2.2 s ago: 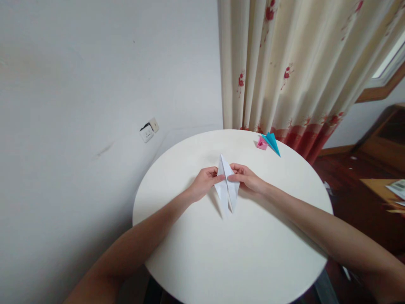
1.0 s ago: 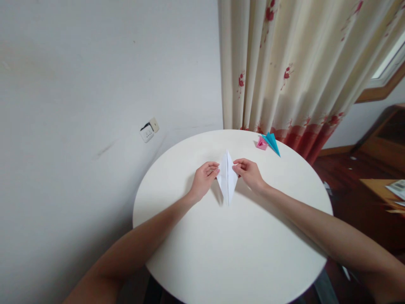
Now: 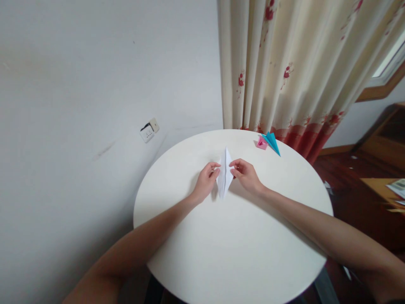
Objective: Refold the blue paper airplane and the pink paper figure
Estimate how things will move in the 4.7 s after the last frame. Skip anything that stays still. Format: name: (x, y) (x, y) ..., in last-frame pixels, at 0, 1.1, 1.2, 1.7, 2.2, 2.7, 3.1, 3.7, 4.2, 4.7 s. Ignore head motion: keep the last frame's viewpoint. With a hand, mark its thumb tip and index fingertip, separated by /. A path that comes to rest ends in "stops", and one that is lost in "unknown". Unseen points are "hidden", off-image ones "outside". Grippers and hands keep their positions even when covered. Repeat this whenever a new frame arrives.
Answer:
white origami paper: (225, 174) (225, 175) (225, 174) (228, 182) (228, 169) (225, 164) (215, 161) (216, 163) (231, 160) (228, 166)
left hand: (223, 171)/(219, 167) (223, 174)/(223, 175) (224, 175)/(224, 177) (226, 174)/(226, 179) (218, 169)/(217, 171) (209, 163)/(207, 165) (204, 163)/(201, 163) (206, 166)/(202, 166) (225, 175)/(224, 165) (216, 166)/(218, 160)
right hand: (230, 170)/(231, 167) (232, 173)/(234, 173) (232, 172)/(233, 172) (231, 172)/(234, 170) (241, 166)/(239, 166) (244, 161)/(242, 162) (239, 161)/(238, 159) (228, 176)/(228, 177) (237, 167)/(234, 171) (234, 165)/(235, 173)

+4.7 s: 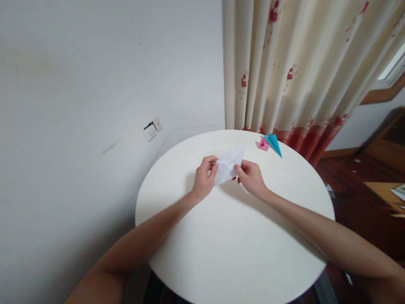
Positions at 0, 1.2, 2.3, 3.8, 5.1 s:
white origami paper: (228, 165) (226, 164) (217, 170) (217, 177) (220, 179)
left hand: (217, 165)/(219, 160) (216, 175)/(220, 153) (211, 162)/(214, 171) (206, 172)/(207, 176) (220, 206)/(226, 186)
right hand: (234, 165)/(235, 173) (230, 167)/(231, 175) (238, 167)/(234, 165) (228, 194)/(232, 196) (227, 177)/(225, 165)

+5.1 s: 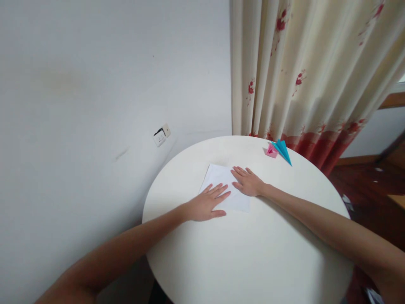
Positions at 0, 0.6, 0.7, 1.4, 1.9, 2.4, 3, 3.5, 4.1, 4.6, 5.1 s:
white origami paper: (226, 186) (202, 157) (194, 157) (187, 169) (181, 165) stops
pink paper figure: (271, 152) (271, 152) (271, 152) (271, 152) (271, 150) (227, 178) (225, 184) (224, 179) (214, 173) (221, 178) (224, 180)
left hand: (226, 214)/(232, 193) (195, 164)/(198, 167) (183, 160)/(187, 162) (194, 166)/(192, 160) (194, 157)/(190, 150) (225, 176)/(228, 174) (224, 182)/(226, 186) (221, 172)/(220, 173) (208, 162)/(206, 166) (215, 167)/(213, 170) (218, 167)/(216, 171)
right hand: (233, 183)/(231, 171) (252, 159)/(248, 160) (253, 159)/(249, 160) (246, 166)/(244, 168) (272, 153)/(271, 152) (231, 184)/(234, 191) (229, 188)/(225, 192) (230, 190)/(229, 194) (235, 185)/(230, 184) (223, 181)/(222, 186) (225, 187)/(225, 187)

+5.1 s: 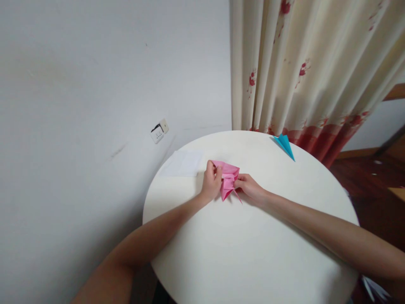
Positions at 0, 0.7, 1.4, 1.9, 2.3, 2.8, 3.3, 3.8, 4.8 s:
pink paper figure: (228, 179) (238, 179) (232, 176) (235, 167) (234, 162) (225, 174) (224, 177) (222, 179) (228, 178)
left hand: (221, 166)/(219, 170) (235, 182)/(237, 176) (230, 174)/(231, 176) (223, 167)/(221, 170) (217, 163)/(215, 167) (225, 169)/(221, 171) (218, 165)/(214, 163) (213, 169)/(212, 171) (222, 184)/(228, 184)
right hand: (229, 187)/(229, 186) (234, 177)/(236, 181) (237, 170)/(234, 176) (243, 167)/(242, 179) (247, 165)/(245, 177) (233, 180)/(230, 176) (235, 189)/(230, 192) (231, 191)/(229, 194) (238, 184)/(236, 186)

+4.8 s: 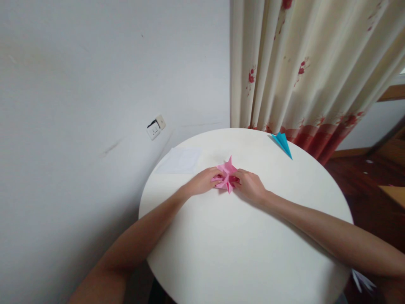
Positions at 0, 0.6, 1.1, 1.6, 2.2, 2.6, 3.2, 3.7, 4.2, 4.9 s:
pink paper figure: (227, 176) (227, 176) (227, 176) (227, 176) (231, 171) (237, 163) (242, 165) (238, 184) (227, 180) (229, 186)
left hand: (220, 181)/(227, 181) (220, 182)/(227, 182) (220, 182)/(227, 182) (219, 180)/(226, 182) (227, 184)/(226, 181) (222, 173)/(223, 172) (215, 160)/(210, 163) (217, 165)/(210, 152) (206, 157)/(201, 153) (222, 176)/(224, 168)
right hand: (236, 181)/(234, 184) (234, 181)/(231, 180) (234, 181)/(229, 180) (234, 181)/(230, 181) (240, 170)/(239, 171) (249, 158)/(248, 161) (267, 144)/(268, 144) (252, 156)/(257, 161) (238, 172)/(239, 170) (250, 180)/(239, 184)

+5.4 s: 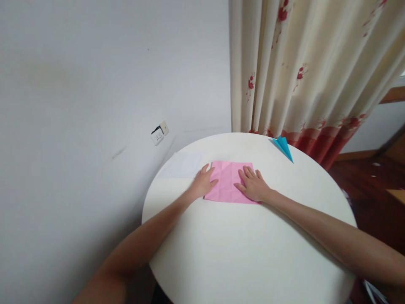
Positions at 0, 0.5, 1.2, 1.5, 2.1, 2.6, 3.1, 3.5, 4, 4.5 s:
pink paper figure: (229, 182) (224, 179) (179, 165) (177, 164) stops
blue paper airplane: (283, 147) (283, 147) (283, 147) (283, 147) (286, 144) (238, 165) (238, 198) (239, 193) (236, 192) (235, 187)
left hand: (219, 180)/(217, 168) (211, 173)/(212, 164) (167, 164)/(168, 154) (192, 165)/(191, 159) (191, 160)/(187, 154) (223, 168)/(223, 155) (235, 177)/(229, 181) (233, 178)/(234, 171) (227, 175)/(229, 167) (224, 170)/(225, 170)
right hand: (235, 184)/(239, 171) (236, 180)/(239, 170) (237, 182)/(238, 175) (242, 175)/(242, 168) (276, 156)/(280, 157) (249, 163)/(248, 161) (237, 172)/(237, 177) (236, 173)/(236, 177) (237, 173)/(236, 177) (236, 177)/(237, 173)

